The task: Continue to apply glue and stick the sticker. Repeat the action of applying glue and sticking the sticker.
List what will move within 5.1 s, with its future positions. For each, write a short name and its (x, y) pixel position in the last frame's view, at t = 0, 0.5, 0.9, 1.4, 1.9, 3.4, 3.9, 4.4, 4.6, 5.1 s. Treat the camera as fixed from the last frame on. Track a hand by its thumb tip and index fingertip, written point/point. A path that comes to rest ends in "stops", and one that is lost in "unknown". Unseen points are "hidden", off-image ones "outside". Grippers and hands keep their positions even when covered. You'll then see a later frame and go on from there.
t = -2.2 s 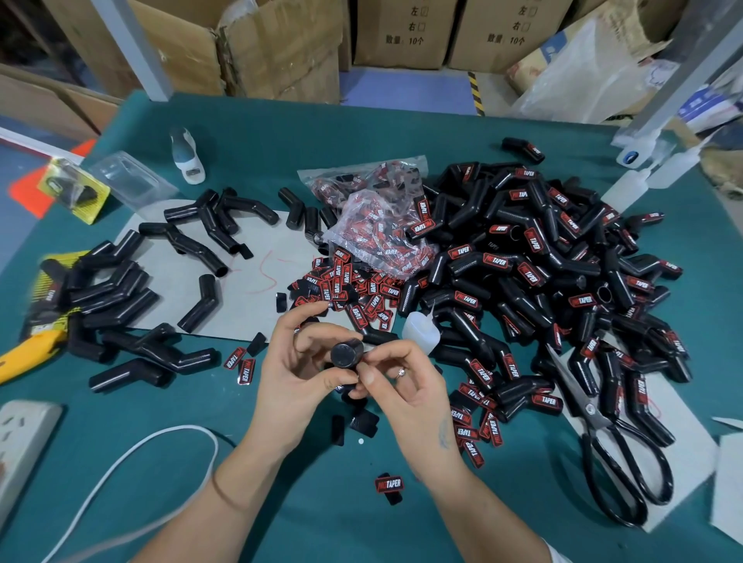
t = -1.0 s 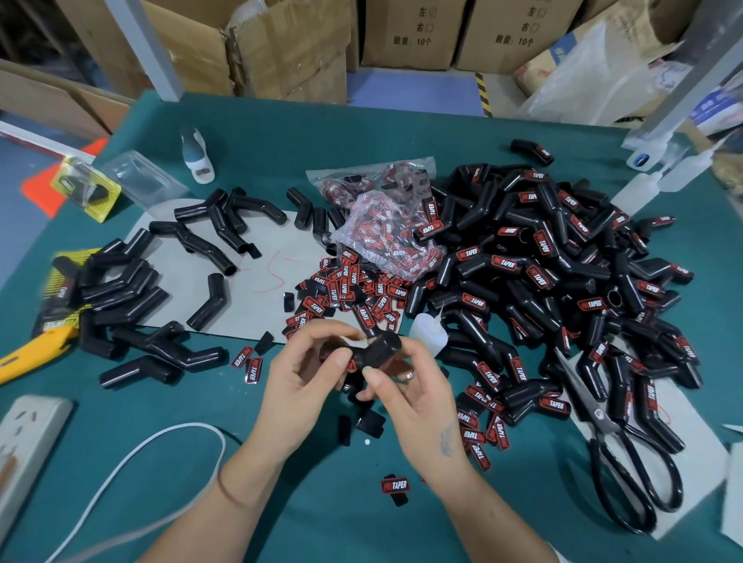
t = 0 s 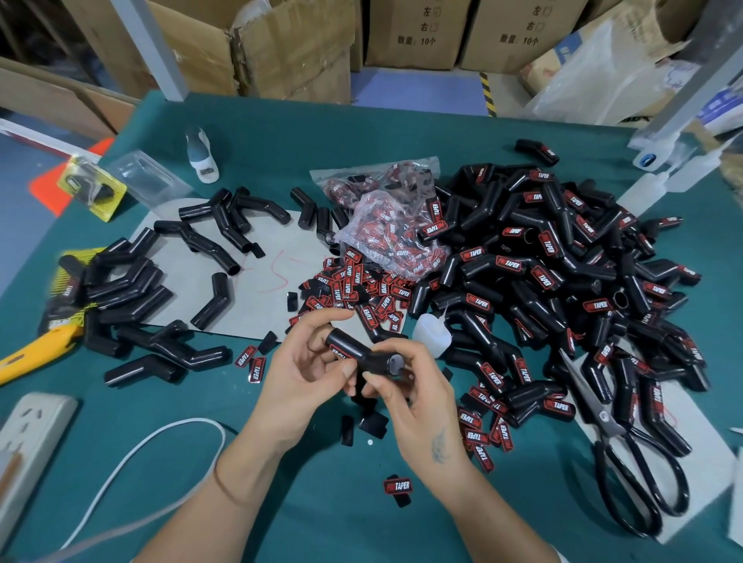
bent black tube with red sticker: (366, 356) (365, 356) (368, 354) (374, 357) (373, 361) (537, 306) hidden hidden hidden hidden
plain bent black tube: (217, 302) (217, 302) (217, 302) (217, 302) (217, 302) hidden (219, 300) (304, 304) (331, 314) (310, 337)
left hand: (355, 361)/(350, 315) (354, 359)/(351, 319) (358, 359)/(354, 321) (356, 360)/(347, 315) (355, 366)/(356, 346) (251, 297)/(253, 282) (220, 316)/(202, 293) (306, 319)/(301, 296) (326, 328)/(313, 308) (309, 314)/(324, 294)
right hand: (373, 368)/(375, 347) (368, 369)/(373, 350) (371, 364)/(375, 353) (381, 362)/(372, 359) (380, 363)/(364, 357) (523, 316)/(537, 291) (462, 331)/(476, 296) (429, 348)/(434, 320) (433, 343)/(435, 321) (426, 341)/(433, 309)

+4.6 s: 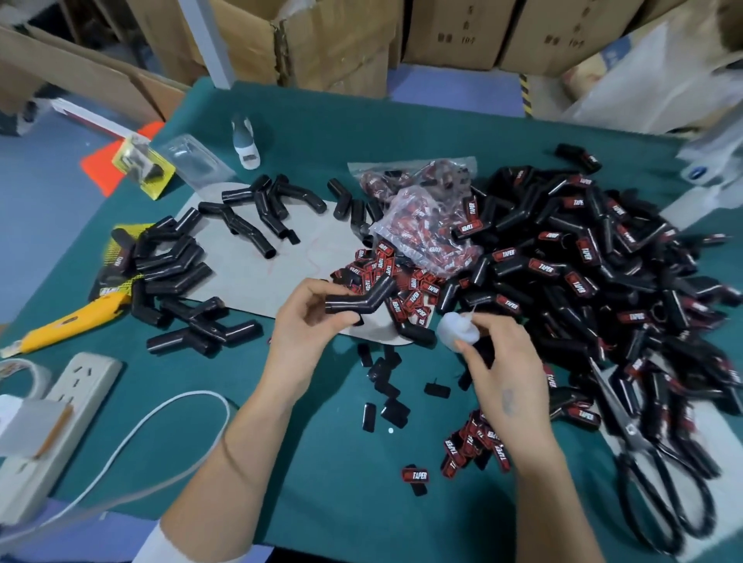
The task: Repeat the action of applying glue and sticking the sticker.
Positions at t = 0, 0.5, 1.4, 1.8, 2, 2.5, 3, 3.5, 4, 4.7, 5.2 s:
plain bent black tube: (365, 302) (343, 322) (340, 303) (349, 302) (353, 302) stops
white glue squeeze bottle: (457, 331) (462, 338) (453, 345) (455, 346) (457, 346) (460, 347) stops
left hand: (358, 316)/(347, 295) (342, 300)/(358, 282) (350, 312)/(355, 286) (353, 314)/(350, 286) (353, 314)/(355, 286) stops
right hand: (461, 340)/(464, 318) (459, 335)/(465, 305) (439, 353)/(457, 327) (437, 357)/(457, 333) (441, 354)/(463, 327) (446, 354)/(463, 329) stops

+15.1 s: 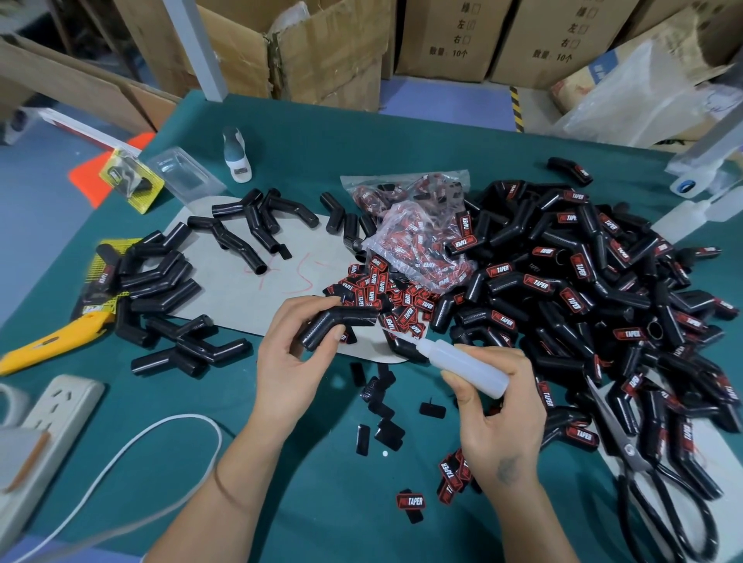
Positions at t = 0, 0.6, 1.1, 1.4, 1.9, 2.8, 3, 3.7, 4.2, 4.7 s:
left hand: (339, 327)/(338, 302) (337, 324)/(337, 297) (336, 324)/(335, 297) (338, 326)/(337, 299) (337, 326)/(338, 298) (344, 330)/(347, 303) (343, 330)/(347, 303) (346, 333)/(352, 312) stops

